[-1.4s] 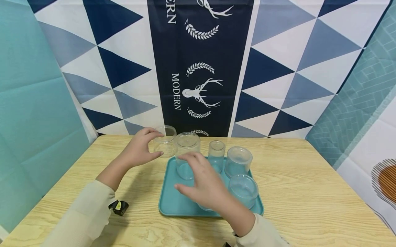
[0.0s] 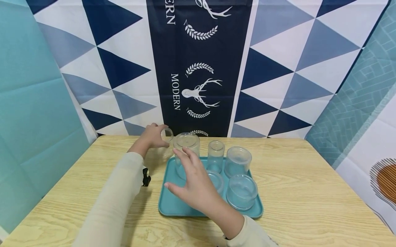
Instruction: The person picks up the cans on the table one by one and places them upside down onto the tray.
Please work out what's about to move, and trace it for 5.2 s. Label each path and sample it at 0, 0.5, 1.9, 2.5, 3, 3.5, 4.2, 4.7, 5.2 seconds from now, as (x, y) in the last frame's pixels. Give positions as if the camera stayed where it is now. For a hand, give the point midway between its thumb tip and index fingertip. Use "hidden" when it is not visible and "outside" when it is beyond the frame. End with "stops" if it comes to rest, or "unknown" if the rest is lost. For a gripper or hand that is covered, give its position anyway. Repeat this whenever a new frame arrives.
clear plastic jar: (164, 141) (158, 145) (144, 146) (156, 154) (172, 158) (186, 158) (192, 158) (192, 157) (187, 158)
left hand: (174, 136) (167, 137) (146, 144) (159, 155) (172, 162) (180, 167) (181, 168) (173, 167) (167, 163)
right hand: (176, 167) (176, 168) (194, 166) (202, 163) (202, 153) (208, 143) (211, 144) (212, 143) (205, 143)

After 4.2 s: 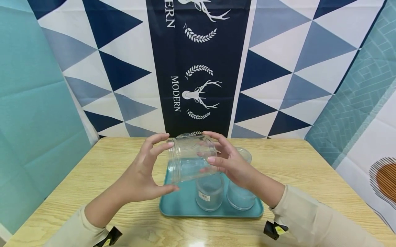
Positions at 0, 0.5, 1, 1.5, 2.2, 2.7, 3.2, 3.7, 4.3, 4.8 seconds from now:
clear plastic jar: (192, 158) (193, 158) (187, 159) (180, 165) (175, 174) (174, 181) (174, 186) (175, 191) stops
left hand: (182, 168) (174, 168) (168, 164) (165, 170) (167, 186) (173, 185) (170, 184) stops
right hand: (211, 144) (212, 144) (205, 144) (195, 150) (183, 162) (177, 171) (173, 179) (172, 185) (171, 187) (173, 185)

